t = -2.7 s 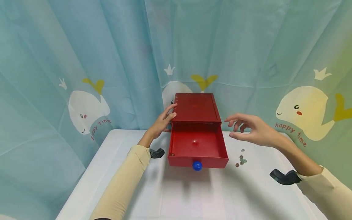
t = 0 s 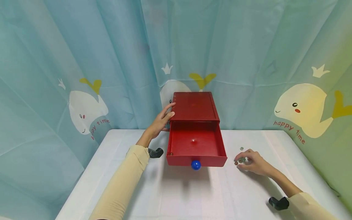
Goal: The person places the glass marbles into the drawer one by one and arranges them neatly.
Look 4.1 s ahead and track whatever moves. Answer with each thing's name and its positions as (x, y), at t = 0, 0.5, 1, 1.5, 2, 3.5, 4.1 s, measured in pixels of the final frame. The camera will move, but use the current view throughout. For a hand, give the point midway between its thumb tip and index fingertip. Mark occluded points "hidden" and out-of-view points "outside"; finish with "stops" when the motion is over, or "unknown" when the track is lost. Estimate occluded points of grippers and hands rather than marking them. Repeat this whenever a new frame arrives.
reddish-brown glass marble: (236, 163) (237, 164) (237, 163) (239, 158) (241, 149) (245, 118) (235, 115)
right hand: (236, 165) (237, 165) (239, 164) (241, 160) (243, 151) (248, 121) (238, 118)

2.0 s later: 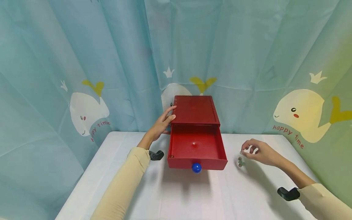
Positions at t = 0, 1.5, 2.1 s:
reddish-brown glass marble: (241, 152) (245, 121) (236, 118)
right hand: (243, 154) (248, 125) (238, 121)

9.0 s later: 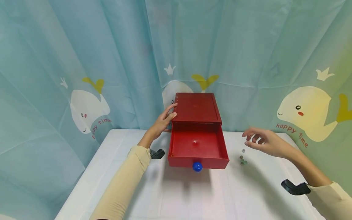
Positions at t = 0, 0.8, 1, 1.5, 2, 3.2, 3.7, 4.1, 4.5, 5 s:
green glass marble: (246, 163) (246, 163) (246, 163) (246, 163) (246, 163) (246, 162) (246, 162) (246, 162) (247, 159) (246, 151)
right hand: (245, 142) (249, 155) (249, 157) (246, 161) (246, 164) (246, 164) (246, 164) (248, 165) (249, 161) (247, 152)

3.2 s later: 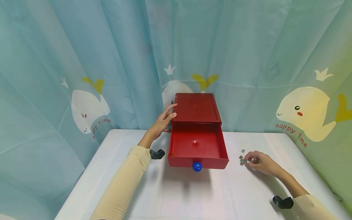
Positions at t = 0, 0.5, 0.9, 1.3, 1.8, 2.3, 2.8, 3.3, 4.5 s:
green glass marble: (245, 162) (245, 162) (245, 162) (247, 159) (246, 150) (242, 136) (237, 130) (233, 126) (203, 126)
right hand: (246, 164) (246, 164) (247, 165) (248, 161) (247, 152) (244, 139) (239, 133) (235, 129) (204, 128)

